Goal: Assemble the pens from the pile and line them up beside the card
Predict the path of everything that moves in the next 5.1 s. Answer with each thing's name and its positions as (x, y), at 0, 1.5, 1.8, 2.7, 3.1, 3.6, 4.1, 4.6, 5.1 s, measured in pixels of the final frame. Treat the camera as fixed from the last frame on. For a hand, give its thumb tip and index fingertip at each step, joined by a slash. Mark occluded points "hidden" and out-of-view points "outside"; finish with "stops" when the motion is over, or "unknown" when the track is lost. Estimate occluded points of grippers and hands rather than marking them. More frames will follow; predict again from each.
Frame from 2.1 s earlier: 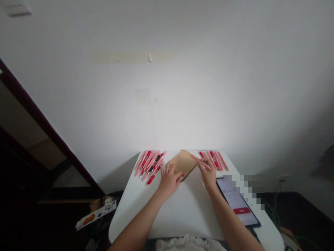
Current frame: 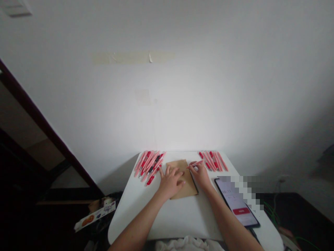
pink pen: (196, 164) (196, 164) (198, 163) (201, 165) (203, 166) (205, 166) (204, 165) (200, 159) (200, 161)
right hand: (189, 164)/(189, 167) (191, 164)/(191, 167) (193, 163)/(192, 165) (203, 158)/(199, 161) (213, 158)/(206, 169) (214, 158)/(208, 168) (211, 157)/(204, 163) (198, 162)/(198, 157) (203, 164)/(200, 164)

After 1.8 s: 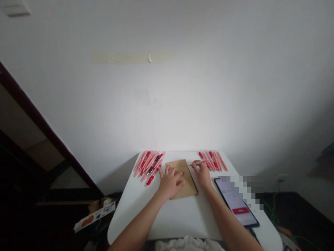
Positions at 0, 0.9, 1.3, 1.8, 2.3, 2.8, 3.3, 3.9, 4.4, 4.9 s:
pink pen: (197, 163) (200, 165) (203, 166) (204, 166) (203, 165) (199, 159) (200, 161) (203, 161) stops
right hand: (193, 163)/(192, 165) (203, 158)/(199, 161) (213, 158)/(206, 168) (214, 158)/(207, 168) (210, 157)/(204, 163) (197, 162)/(198, 157) (203, 164)/(200, 163) (205, 165)/(201, 162) (208, 164)/(205, 162) (210, 164)/(208, 161)

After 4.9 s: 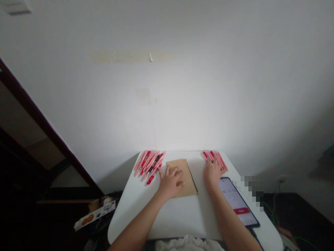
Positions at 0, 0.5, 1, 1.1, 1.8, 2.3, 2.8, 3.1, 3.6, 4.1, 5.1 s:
brown card notebook: (182, 178) (182, 178) (181, 175) (180, 174) (183, 164) (187, 158) stops
red and clear pen: (152, 176) (152, 176) (152, 176) (152, 176) (152, 176) (155, 173) (158, 170) (160, 169) (162, 171) (171, 171) (179, 169)
left hand: (184, 183)/(183, 172) (184, 182)/(183, 172) (181, 179)/(179, 172) (180, 179)/(179, 171) (169, 170)/(168, 165) (161, 169)/(162, 169) (160, 171)/(161, 168) (158, 171)/(159, 168) (162, 171)/(161, 172) (171, 171)/(170, 172) (175, 173)/(175, 171)
right hand: (211, 164)/(208, 161) (209, 164)/(207, 160) (191, 171)/(184, 168) (190, 172)/(184, 169) (197, 170)/(190, 166) (192, 168)/(191, 164) (191, 167)/(191, 161) (193, 165)/(193, 162) (194, 165)/(193, 164) (191, 167)/(188, 164) (190, 167)/(187, 165)

